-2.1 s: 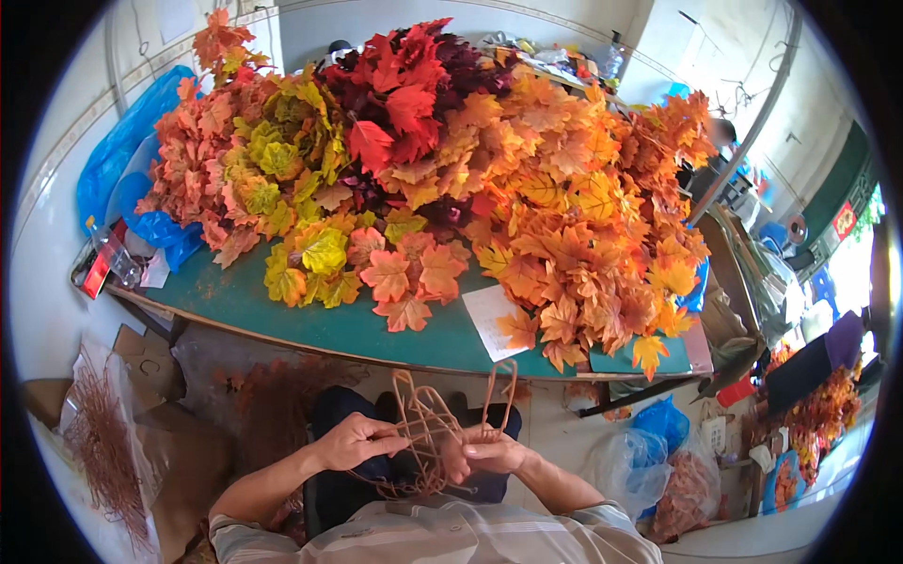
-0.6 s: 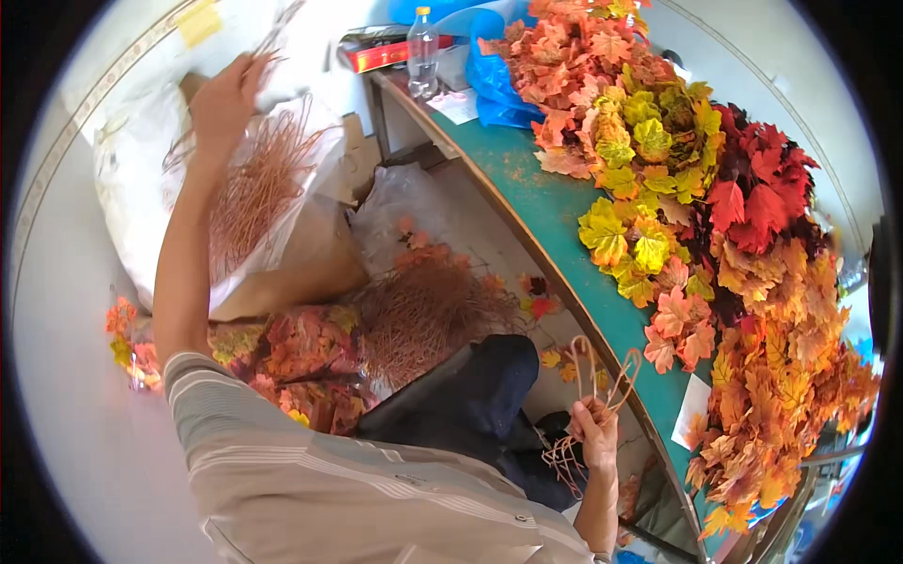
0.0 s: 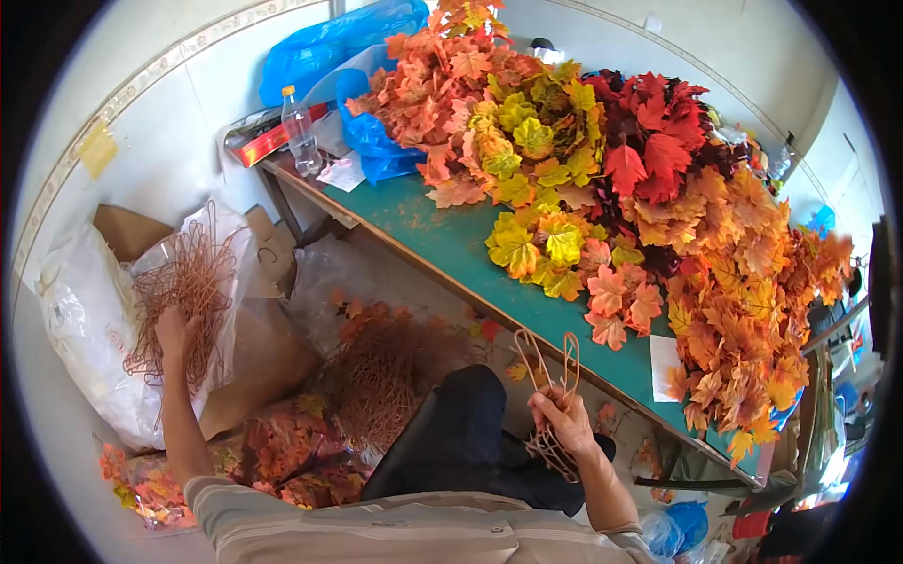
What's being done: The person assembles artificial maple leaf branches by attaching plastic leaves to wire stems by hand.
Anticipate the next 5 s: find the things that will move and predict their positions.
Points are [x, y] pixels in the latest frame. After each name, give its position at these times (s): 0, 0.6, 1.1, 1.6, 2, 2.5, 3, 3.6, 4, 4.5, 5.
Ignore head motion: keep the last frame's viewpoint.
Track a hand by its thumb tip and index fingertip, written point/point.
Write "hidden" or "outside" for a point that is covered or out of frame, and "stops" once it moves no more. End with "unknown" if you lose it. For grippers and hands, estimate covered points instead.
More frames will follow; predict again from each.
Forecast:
brown looped wire branch stem: [553, 402] [614, 390] [631, 382] [634, 379] [636, 373] [635, 380] stops
large bunch of salmon maple leaves: [419, 92] [419, 92] [419, 92] [421, 81] [421, 81] [425, 82] [429, 71] [418, 48] [445, 22] [606, 76] [645, 286]
left hand: [198, 312]/[181, 301] [419, 130]/[399, 106] [440, 116]/[427, 84] [426, 104]/[418, 101] [419, 106]/[410, 102] [424, 93]/[414, 86] [416, 56]/[398, 47] [402, 19]/[376, 12] [417, 5]/outside [590, 64]/[579, 56] [639, 274]/[622, 262]
right hand: [539, 395]/[534, 404] [603, 374]/[597, 383] [634, 373]/[621, 381] [641, 374]/[625, 383] [640, 372]/[626, 380] [642, 374]/[628, 381] [644, 374]/[630, 383] [643, 369]/[629, 380] [642, 364]/[627, 375] [637, 359]/[624, 370] [632, 361]/[620, 373]

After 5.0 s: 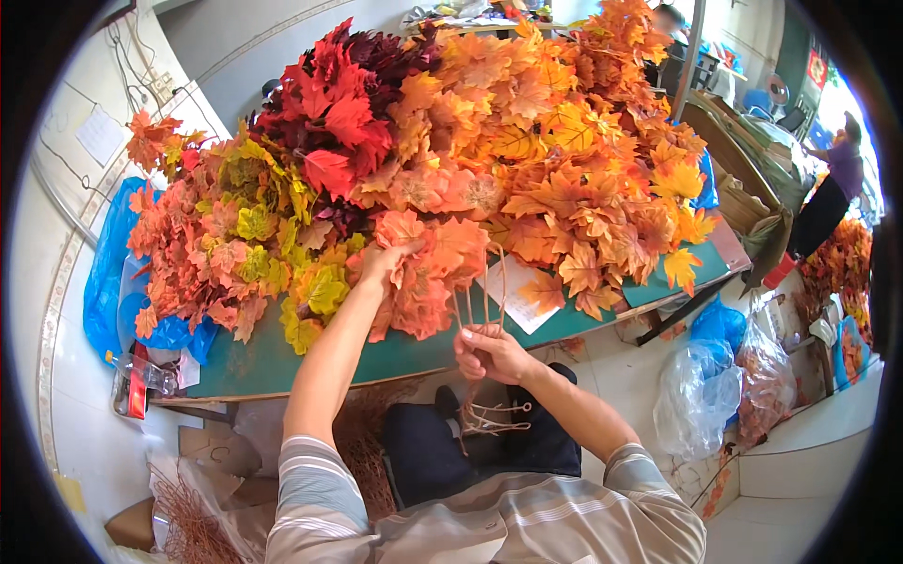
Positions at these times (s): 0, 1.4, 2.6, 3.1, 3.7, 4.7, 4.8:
brown looped wire branch stem: [483, 345] [517, 340] stops
large bunch of salmon maple leaves: [430, 247] [412, 248] [412, 224] [415, 224] [426, 239] [414, 236] [406, 239]
left hand: [420, 239]/[405, 239] [437, 341]/[423, 272] [377, 243]/[370, 221] [387, 251]/[390, 246] [434, 261]/[426, 238] [419, 234]/[409, 219] [442, 268]/[440, 246]
right hand: [467, 329]/[464, 351] [499, 325]/[499, 343] [502, 320]/[501, 340] [502, 322]/[500, 341] stops

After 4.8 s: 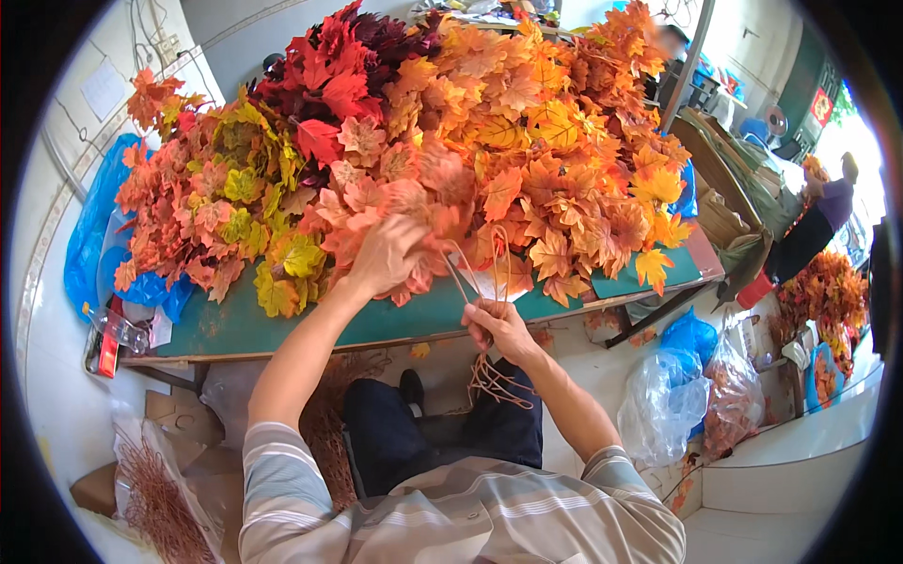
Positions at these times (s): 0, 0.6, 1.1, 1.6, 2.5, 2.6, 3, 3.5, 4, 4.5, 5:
brown looped wire branch stem: [490, 319] [496, 339] [518, 355] [461, 346] [492, 340] [492, 340] [485, 334] [485, 330] [484, 320] stops
large bunch of salmon maple leaves: [388, 211] [392, 204] [372, 211] [371, 209] [362, 218] [366, 213] [378, 215] stops
left hand: [419, 243]/[419, 222] [478, 256]/[477, 209] [443, 225]/[448, 206] [455, 251]/[458, 216] [442, 297]/[448, 274] [423, 277]/[409, 240] [420, 277]/[397, 231] [228, 270]/[186, 271] [240, 263]/[199, 243] [205, 265]/[201, 265] [209, 284]/[200, 280]
right hand: [469, 305]/[467, 323] [472, 330]/[470, 346] [498, 343]/[497, 357] [457, 344]/[459, 332] [484, 340]/[481, 328] [483, 342]/[479, 327] [477, 337]/[472, 327] [476, 301]/[473, 312] stops

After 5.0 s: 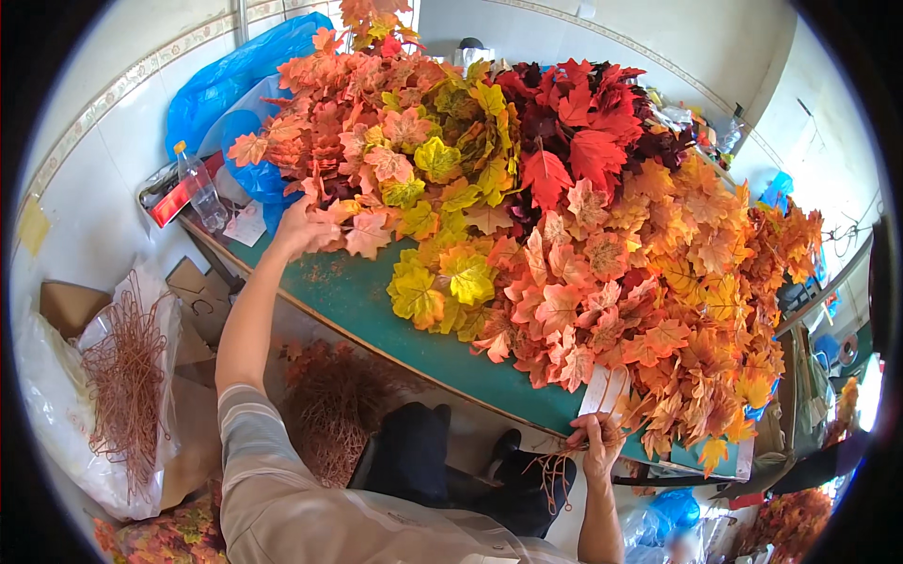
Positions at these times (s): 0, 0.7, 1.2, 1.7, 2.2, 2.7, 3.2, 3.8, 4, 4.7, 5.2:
small bunch of salmon maple leaves: [254, 148] [254, 148] [254, 148] [254, 148] [270, 146] [275, 152] [268, 149] [265, 161] [257, 120] [602, 241] [601, 260]
left hand: [334, 221]/[325, 209] [351, 198]/[342, 206] [332, 164]/[324, 121] [330, 184]/[321, 169] [305, 146]/[295, 140] [301, 179]/[300, 177] [301, 161]/[302, 156] [272, 146]/[263, 140] [264, 118]/[249, 107] [583, 259]/[595, 251] [559, 315]/[578, 268]

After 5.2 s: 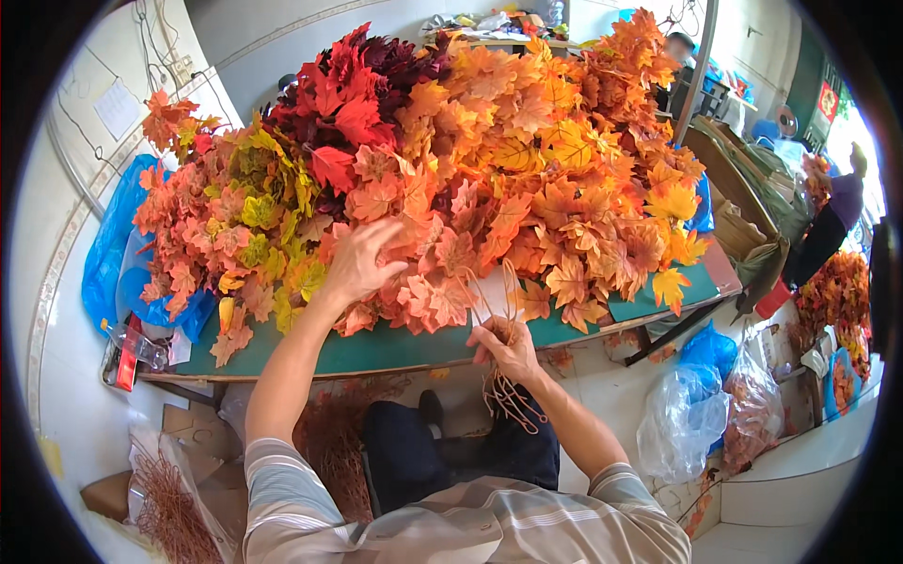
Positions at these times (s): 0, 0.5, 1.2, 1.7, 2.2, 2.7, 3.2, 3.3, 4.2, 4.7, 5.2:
brown looped wire branch stem: [499, 345] [480, 395] [447, 430] [456, 446] [468, 430] [464, 469] [446, 470] [445, 465] [439, 421] [482, 429] [472, 422]
left hand: [401, 265]/[394, 218] [461, 367]/[461, 350] [415, 395]/[428, 398] [285, 381]/[293, 391] [282, 388]/[288, 396] [319, 415]/[325, 419] [320, 410]/[324, 408] [320, 416]/[314, 414] [310, 419]/[313, 422] [327, 423]/[318, 407] [435, 426]/[436, 427]
right hand: [476, 326]/[474, 338] [456, 374]/[447, 380] [468, 432]/[465, 447] [606, 390]/[611, 417] [650, 364]/[645, 381] [598, 440]/[606, 433] [449, 475]/[454, 467] [454, 462]/[457, 464] [549, 436]/[550, 449] [524, 428]/[526, 442] [513, 429]/[511, 419]

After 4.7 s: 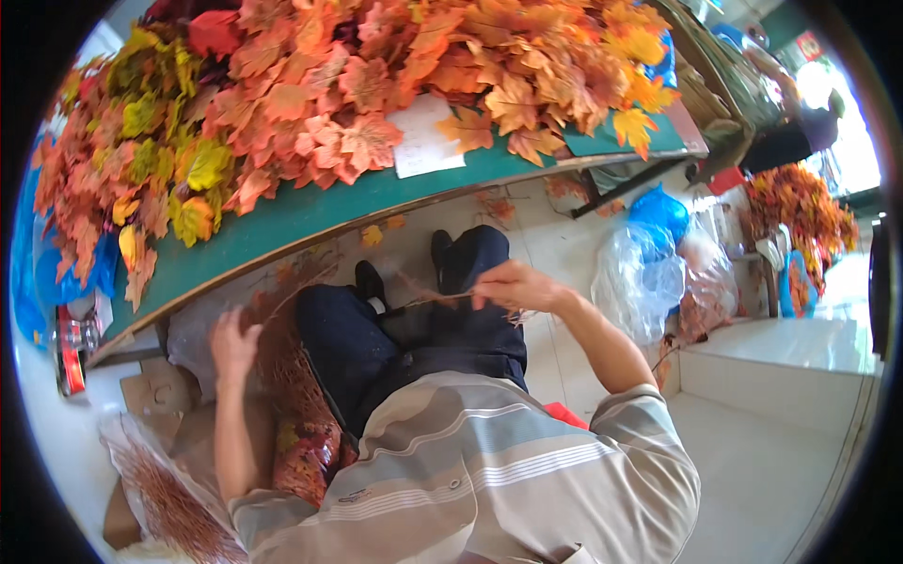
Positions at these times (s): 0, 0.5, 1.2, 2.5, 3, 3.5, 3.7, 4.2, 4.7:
brown looped wire branch stem: [430, 296] [418, 289] [345, 304] [425, 294] [425, 341] [427, 303] [416, 319] [428, 336] [377, 322]
left hand: [261, 326]/[248, 310] [374, 301]/[376, 302] [220, 317]/[224, 321] [382, 301]/[392, 310] [336, 270]/[357, 257] [386, 307]/[399, 304] [383, 319]/[390, 316] [381, 323]/[393, 320] [333, 310]/[341, 298]
right hand: [481, 289]/[485, 306] [468, 291]/[463, 279] [674, 259]/[680, 258] [437, 290]/[432, 286] [470, 322]/[457, 313] [488, 234]/[478, 211] [451, 272]/[438, 249] [370, 304]/[370, 302] [386, 332]/[378, 325]

